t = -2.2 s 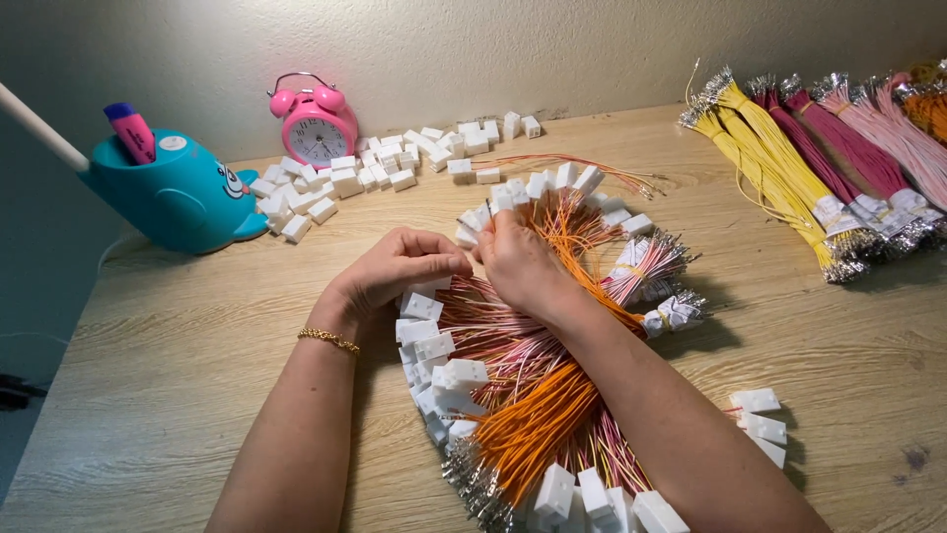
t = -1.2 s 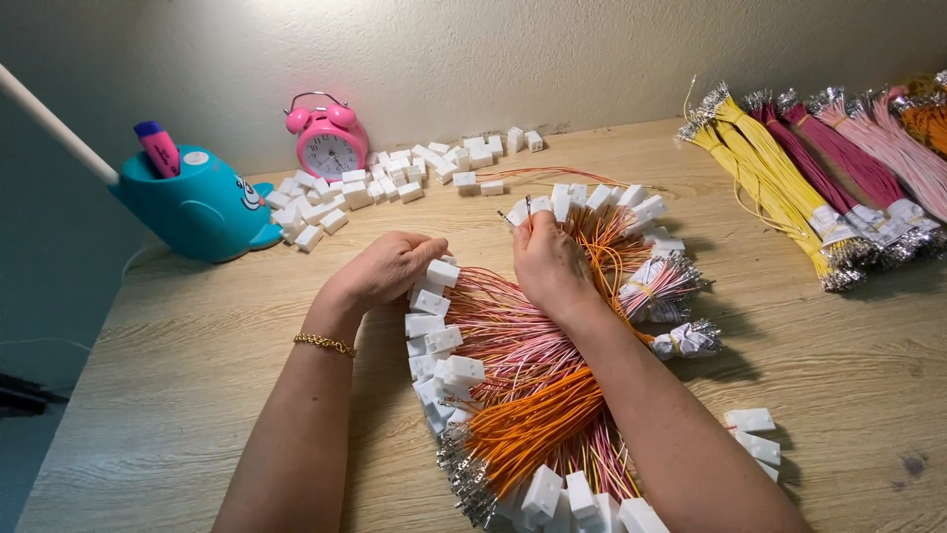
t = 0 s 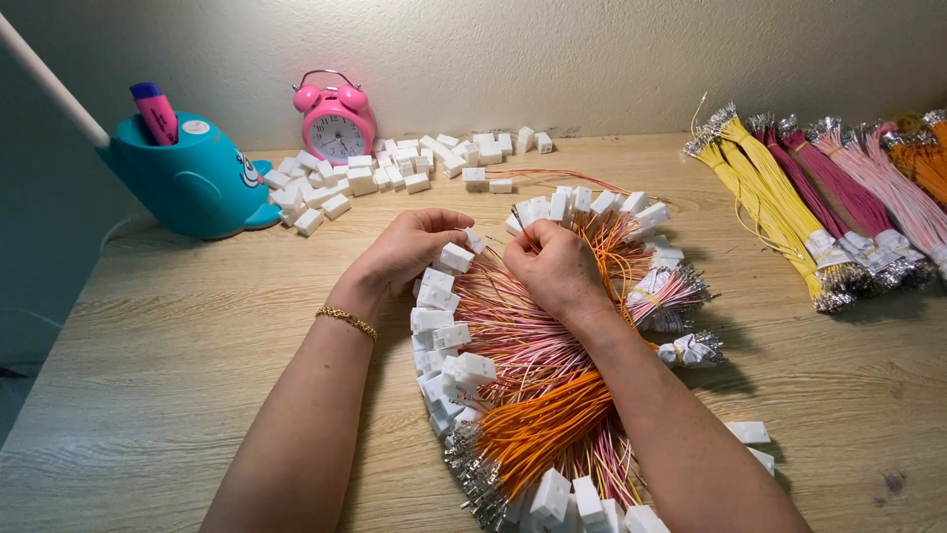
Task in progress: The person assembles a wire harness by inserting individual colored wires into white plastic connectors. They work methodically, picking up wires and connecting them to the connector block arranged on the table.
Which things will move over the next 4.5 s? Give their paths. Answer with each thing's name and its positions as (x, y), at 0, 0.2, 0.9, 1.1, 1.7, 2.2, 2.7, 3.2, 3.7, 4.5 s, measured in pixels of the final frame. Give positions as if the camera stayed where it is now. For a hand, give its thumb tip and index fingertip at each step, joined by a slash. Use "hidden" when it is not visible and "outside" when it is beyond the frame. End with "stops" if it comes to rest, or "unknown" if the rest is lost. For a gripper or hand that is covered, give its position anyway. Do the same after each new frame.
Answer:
thin dark metal pick: (518, 219) (510, 229) (510, 225) (508, 224) (507, 224) (501, 222) (494, 225) (486, 220) (480, 239) (493, 225)
white plastic connector: (456, 258) (456, 258) (456, 258) (456, 258) (456, 258) (456, 258) (456, 258) (456, 258) (457, 257) (473, 244)
left hand: (469, 244)/(474, 227) (469, 243)/(478, 218) (468, 233)/(477, 223) (468, 233)/(477, 223) (469, 233)/(477, 223) (476, 231)/(477, 224) (476, 233)/(477, 224) (481, 222)/(483, 216) (477, 209)/(483, 213) (472, 244)/(482, 217)
right hand: (510, 247)/(514, 253) (505, 262)/(510, 266) (508, 256)/(512, 263) (507, 256)/(511, 262) (505, 253)/(509, 260) (501, 250)/(502, 257) (496, 251)/(497, 257) (486, 237)/(479, 236) (474, 275)/(474, 264) (494, 239)/(486, 244)

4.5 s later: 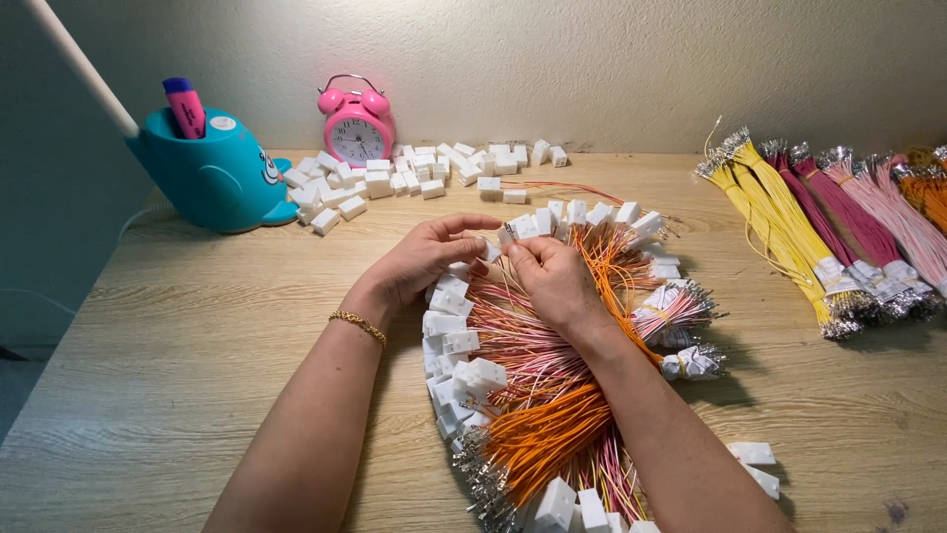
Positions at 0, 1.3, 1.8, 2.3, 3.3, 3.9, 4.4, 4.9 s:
thin dark metal pick: (509, 234) (513, 240) (530, 232) (523, 234) (511, 237) stops
right hand: (509, 248)/(501, 253) (512, 272)/(514, 279) (528, 261)/(530, 271) (518, 273)/(521, 283) (512, 273)/(518, 281) (512, 269)/(518, 280) (508, 270)/(513, 279) (506, 268)/(511, 277)

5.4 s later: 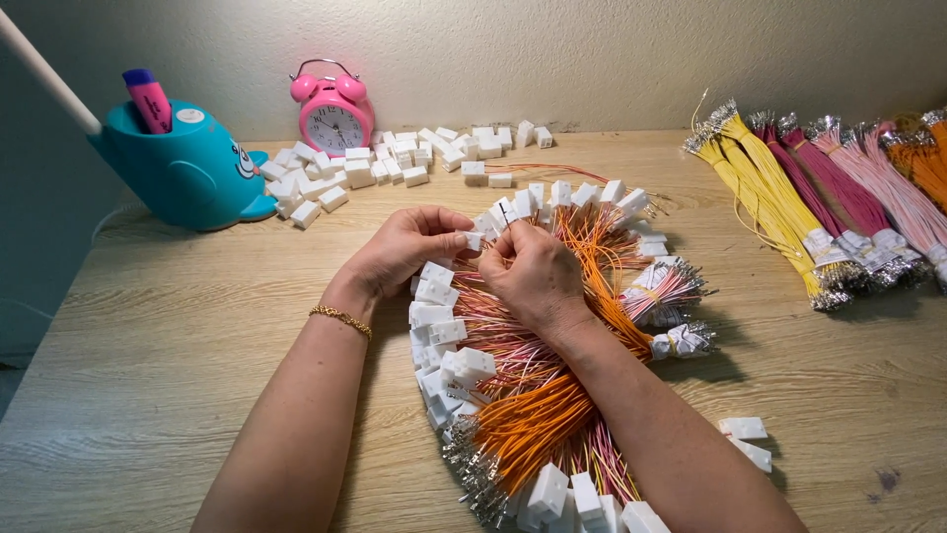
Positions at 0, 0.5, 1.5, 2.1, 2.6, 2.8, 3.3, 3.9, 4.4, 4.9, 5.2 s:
thin dark metal pick: (503, 213) (500, 221) (491, 221) (486, 224) (480, 228) (483, 227) (482, 228) (498, 215) (499, 213) (494, 216) (484, 221)
left hand: (477, 246)/(475, 229) (475, 246)/(472, 229) (470, 245)/(468, 230) (472, 248)/(470, 228) (466, 247)/(467, 228) (467, 246)/(473, 223) (465, 247)/(471, 223) (467, 245)/(481, 228) (452, 242)/(465, 232) (456, 243)/(468, 231) (464, 241)/(476, 232)

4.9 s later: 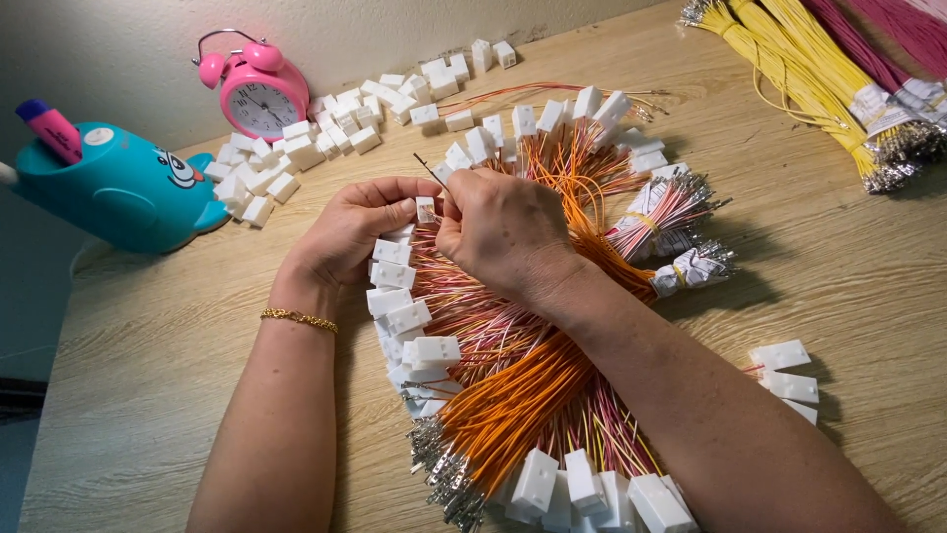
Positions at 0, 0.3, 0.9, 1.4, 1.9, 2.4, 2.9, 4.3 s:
thin dark metal pick: (429, 170) (418, 179) (412, 188) (423, 178) (434, 169) (444, 164) (440, 165) (454, 151)
left hand: (413, 207)/(427, 190) (418, 204)/(432, 189) (419, 204)/(431, 196) (423, 203)/(432, 190) (419, 193)/(434, 183) (422, 186)/(437, 184) stops

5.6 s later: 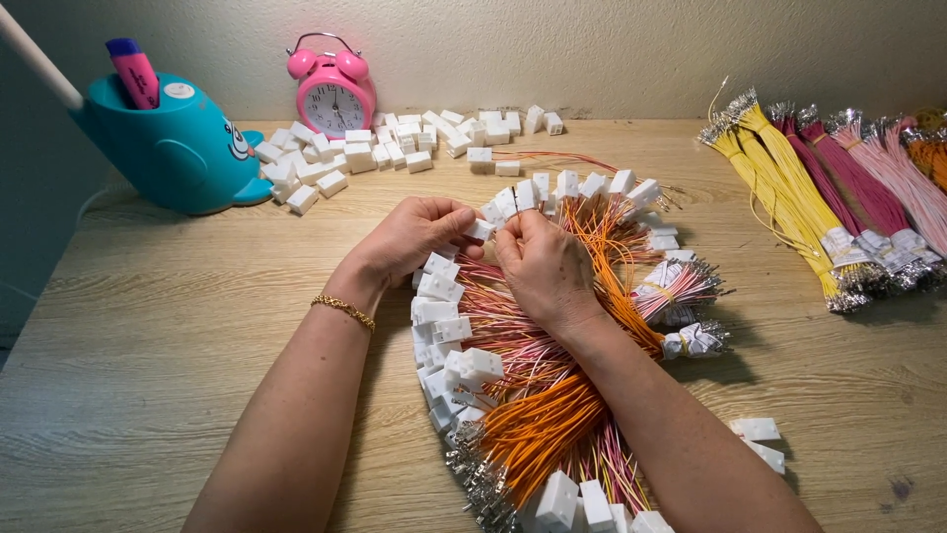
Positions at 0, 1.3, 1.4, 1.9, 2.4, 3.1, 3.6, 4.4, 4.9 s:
thin dark metal pick: (515, 200) (505, 205) (505, 205) (502, 208) (499, 211) (498, 217) hidden hidden hidden
white plastic connector: hidden hidden hidden hidden (451, 246) (459, 229) (465, 222) stops
left hand: (479, 210)/(482, 221) (478, 211)/(482, 220) (479, 211)/(481, 219) (469, 214)/(481, 202) (446, 255)/(480, 215) (469, 244)/(482, 222) (462, 210)/(478, 206) (464, 206)/(474, 209) (467, 203)/(472, 209)
right hand: (504, 234)/(507, 248) (499, 234)/(503, 248) (500, 232)/(502, 244) (484, 239)/(465, 228) (512, 220)/(498, 216) (511, 231)/(502, 227) (498, 242)/(498, 247) stops

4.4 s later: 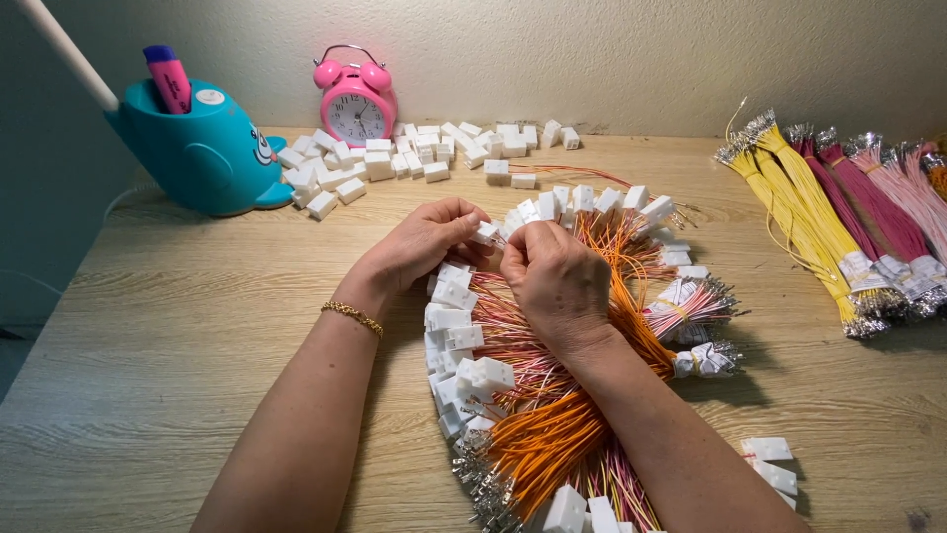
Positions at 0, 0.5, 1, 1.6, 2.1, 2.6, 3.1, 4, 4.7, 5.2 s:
white plastic connector: (485, 232) (488, 233) (491, 235) (493, 236) (504, 230) (526, 220) (526, 220) (526, 220) hidden hidden
left hand: (479, 216)/(489, 220) (482, 214)/(487, 219) (484, 220)/(486, 222) (486, 224)/(487, 225) (486, 218)/(493, 214) (477, 256)/(511, 209) (466, 270)/(513, 205) (479, 239)/(495, 226) (479, 248)/(493, 236) (479, 249)/(492, 223)
right hand: (516, 247)/(520, 257) (511, 247)/(515, 256) (514, 249)/(517, 257) (506, 250)/(510, 250) (518, 231)/(513, 224) (498, 274)/(502, 278) (500, 271)/(509, 277) (519, 257)/(515, 256) (636, 225)/(620, 218) (662, 439)/(656, 428)

